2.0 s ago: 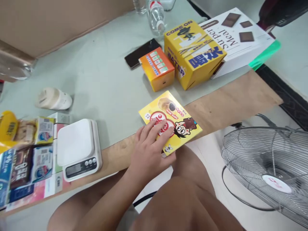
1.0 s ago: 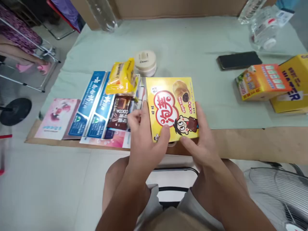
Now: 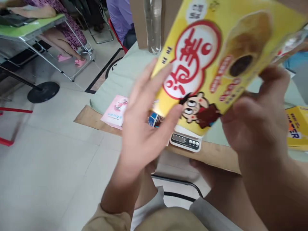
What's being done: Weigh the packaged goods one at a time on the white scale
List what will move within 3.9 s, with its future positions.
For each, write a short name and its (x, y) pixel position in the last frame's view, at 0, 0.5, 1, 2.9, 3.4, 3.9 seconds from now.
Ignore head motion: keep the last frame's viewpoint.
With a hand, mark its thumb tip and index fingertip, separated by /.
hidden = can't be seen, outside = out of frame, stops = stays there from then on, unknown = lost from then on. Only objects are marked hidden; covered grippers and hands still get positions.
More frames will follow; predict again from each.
yellow cartoon puff snack box: (224, 61) (158, 82) (133, 90) (185, 88) stops
orange soap pack: (274, 115) (274, 115) (274, 115) (274, 115) (276, 114) (290, 113)
left hand: (181, 106)/(179, 69) (112, 96)/(109, 88) (120, 104)/(123, 102) (271, 144)/(278, 143) (275, 107)/(266, 106) (294, 119)/(261, 107)

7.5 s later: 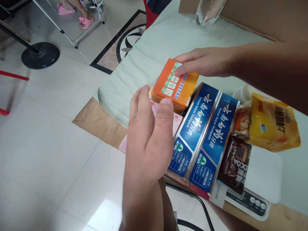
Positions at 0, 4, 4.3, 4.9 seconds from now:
orange soap pack: (174, 83) (185, 96) stops
yellow COME ON WATER box: hidden (265, 158) (263, 158) outside
left hand: (173, 106)/(164, 83) outside outside unknown
right hand: (172, 74)/(165, 78) outside outside unknown

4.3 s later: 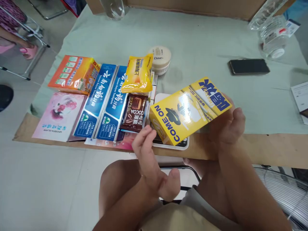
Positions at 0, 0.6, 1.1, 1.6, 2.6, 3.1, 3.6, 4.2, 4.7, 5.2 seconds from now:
yellow COME ON WATER box: (190, 110) (182, 137) outside outside (46, 128) (51, 126) (51, 124) (39, 128) (19, 125) (19, 125)
left hand: (177, 171)/(156, 131) outside/(146, 159) unknown

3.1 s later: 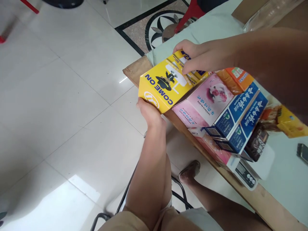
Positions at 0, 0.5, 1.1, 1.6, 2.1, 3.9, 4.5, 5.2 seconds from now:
yellow COME ON WATER box: (171, 82) (174, 81) (175, 80) (171, 68) stops
white Super Meal box: outside outside outside outside outside outside (279, 153) outside
left hand: (142, 97)/(148, 96) (143, 93)/(140, 95) (145, 85)/(151, 85) (154, 97)/(161, 87) outside unknown

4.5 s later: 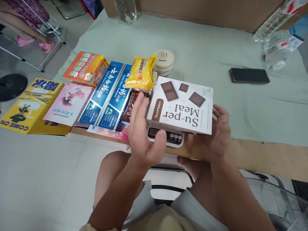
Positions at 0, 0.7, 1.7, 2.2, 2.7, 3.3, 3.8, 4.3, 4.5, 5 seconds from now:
white Super Meal box: (181, 106) (217, 78) outside (47, 63) (54, 65) stops
small yellow soap packet: (141, 73) (141, 73) (141, 73) (141, 73) (141, 73) (141, 73) (140, 68) (173, 112) stops
right hand: (219, 118)/(212, 108) (235, 118)/(292, 51) outside (61, 48)/(68, 58) unknown

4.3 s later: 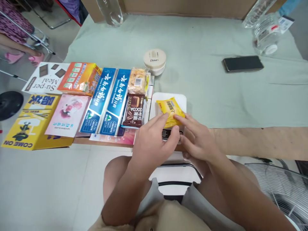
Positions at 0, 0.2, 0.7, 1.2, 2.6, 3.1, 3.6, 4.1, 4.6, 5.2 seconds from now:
small yellow soap packet: (171, 111) (172, 111) (172, 110) (173, 110) (195, 110) stops
clear-wrapped pastry snack: (138, 81) (138, 81) (138, 81) (138, 81) (138, 81) (138, 81) (175, 98) (173, 110) (207, 105) (197, 108)
left hand: (174, 125)/(174, 116) (178, 127)/(173, 117) (178, 122)/(180, 116) (174, 121)/(171, 111) (153, 114)/(155, 104) (133, 115)/(137, 106) (156, 121)/(159, 115) (176, 121)/(172, 108) (191, 129)/(192, 113) (188, 126)/(191, 117)
right hand: (178, 134)/(172, 116) (181, 132)/(176, 120) (183, 120)/(176, 113) (183, 121)/(178, 105) (177, 107)/(169, 100) (149, 105)/(139, 95) (185, 111)/(175, 109) (187, 118)/(183, 112) (202, 114)/(200, 104) (193, 118)/(193, 103)

